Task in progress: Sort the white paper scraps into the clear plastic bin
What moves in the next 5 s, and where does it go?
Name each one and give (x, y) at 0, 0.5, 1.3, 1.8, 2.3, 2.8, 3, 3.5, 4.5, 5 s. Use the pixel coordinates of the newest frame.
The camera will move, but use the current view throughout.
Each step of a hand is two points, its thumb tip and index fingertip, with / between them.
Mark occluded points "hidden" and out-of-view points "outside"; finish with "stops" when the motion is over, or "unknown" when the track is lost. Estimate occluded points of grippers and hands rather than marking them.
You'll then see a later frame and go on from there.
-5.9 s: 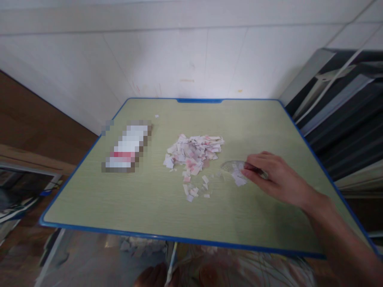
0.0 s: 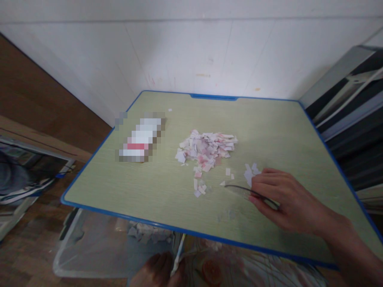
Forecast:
clear plastic protractor: (249, 195) (249, 186) (243, 184) (244, 184) (245, 185) stops
right hand: (253, 193)/(261, 204) (252, 188)/(263, 200) (248, 185)/(254, 195) (247, 184)/(253, 193) (250, 187)/(258, 197) (250, 190)/(258, 200) (249, 188)/(257, 199) (250, 190)/(258, 200) (249, 187)/(258, 197) (247, 187)/(256, 197)

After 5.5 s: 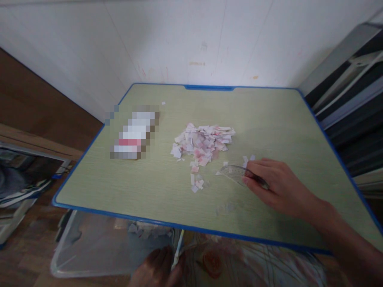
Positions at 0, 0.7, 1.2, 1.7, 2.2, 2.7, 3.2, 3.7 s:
clear plastic protractor: (241, 175) (237, 182) (242, 177) (241, 178) (242, 173) (249, 171) (249, 168) (243, 178)
small white paper scrap: (218, 173) (216, 175) (216, 184) (219, 178) (217, 173) (217, 173) (230, 162) (233, 160)
right hand: (244, 176)/(252, 185) (242, 181)/(255, 192) (244, 179)/(256, 190) (245, 177)/(254, 188) (244, 175)/(252, 185) (250, 174)/(260, 185) (254, 170)/(263, 181) (246, 177)/(255, 188)

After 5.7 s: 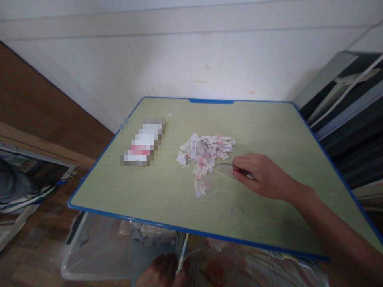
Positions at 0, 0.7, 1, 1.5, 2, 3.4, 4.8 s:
clear plastic protractor: (230, 171) (227, 185) (229, 190) (228, 194) (231, 199) (226, 191) (220, 212)
translucent plastic scraps: (228, 213) (228, 213) (228, 213) (228, 213) (228, 213) (228, 213) (217, 216)
right hand: (235, 172)/(242, 179) (229, 183)/(237, 189) (233, 186)/(242, 193) (234, 194)/(242, 201) (234, 196)/(242, 204) (232, 191)/(239, 198) (226, 209)/(234, 217)

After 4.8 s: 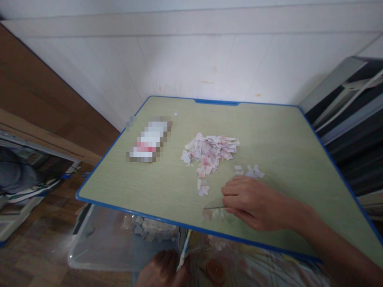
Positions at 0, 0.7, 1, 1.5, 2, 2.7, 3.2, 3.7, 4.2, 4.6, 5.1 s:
clear plastic protractor: (223, 211) (255, 198) (239, 179) (224, 197) (214, 217) (249, 198) (239, 209) (240, 225) (240, 229) (249, 221) (249, 225)
translucent plastic scraps: (220, 214) (221, 217) (221, 217) (221, 217) (219, 220) (242, 226) (237, 228) (236, 238) hidden hidden hidden
right hand: (229, 208)/(236, 216) (259, 198)/(269, 209) (245, 182)/(250, 190) (230, 195)/(236, 201) (213, 208)/(219, 210) (254, 196)/(266, 207) (246, 209)/(255, 219) (243, 223)/(253, 233) (246, 228)/(251, 237) (254, 223)/(263, 235) (253, 225)/(261, 236)

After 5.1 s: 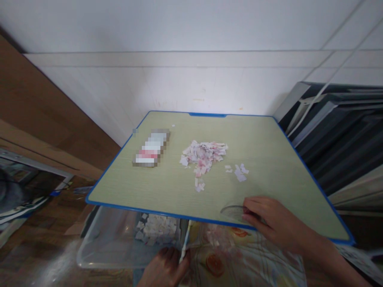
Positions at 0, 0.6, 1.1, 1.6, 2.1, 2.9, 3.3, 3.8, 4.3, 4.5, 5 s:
clear plastic protractor: (239, 214) (231, 218) (220, 174) (218, 184) (226, 182) (230, 177) (230, 176) (226, 185) (230, 173) (222, 180) (215, 174)
pink-stained paper scrap: (200, 185) (200, 185) (200, 185) (200, 185) (200, 185) (213, 185) (211, 193) (217, 188) (222, 185) stops
right hand: (242, 213)/(249, 222) (236, 219)/(242, 226) (224, 176)/(221, 175) (220, 183)/(217, 181) (228, 180)/(226, 180) (230, 178)/(230, 178) (233, 176)/(233, 177) (230, 182)/(230, 183) (231, 173)/(231, 174) (224, 177)/(224, 178) (219, 174)/(217, 172)

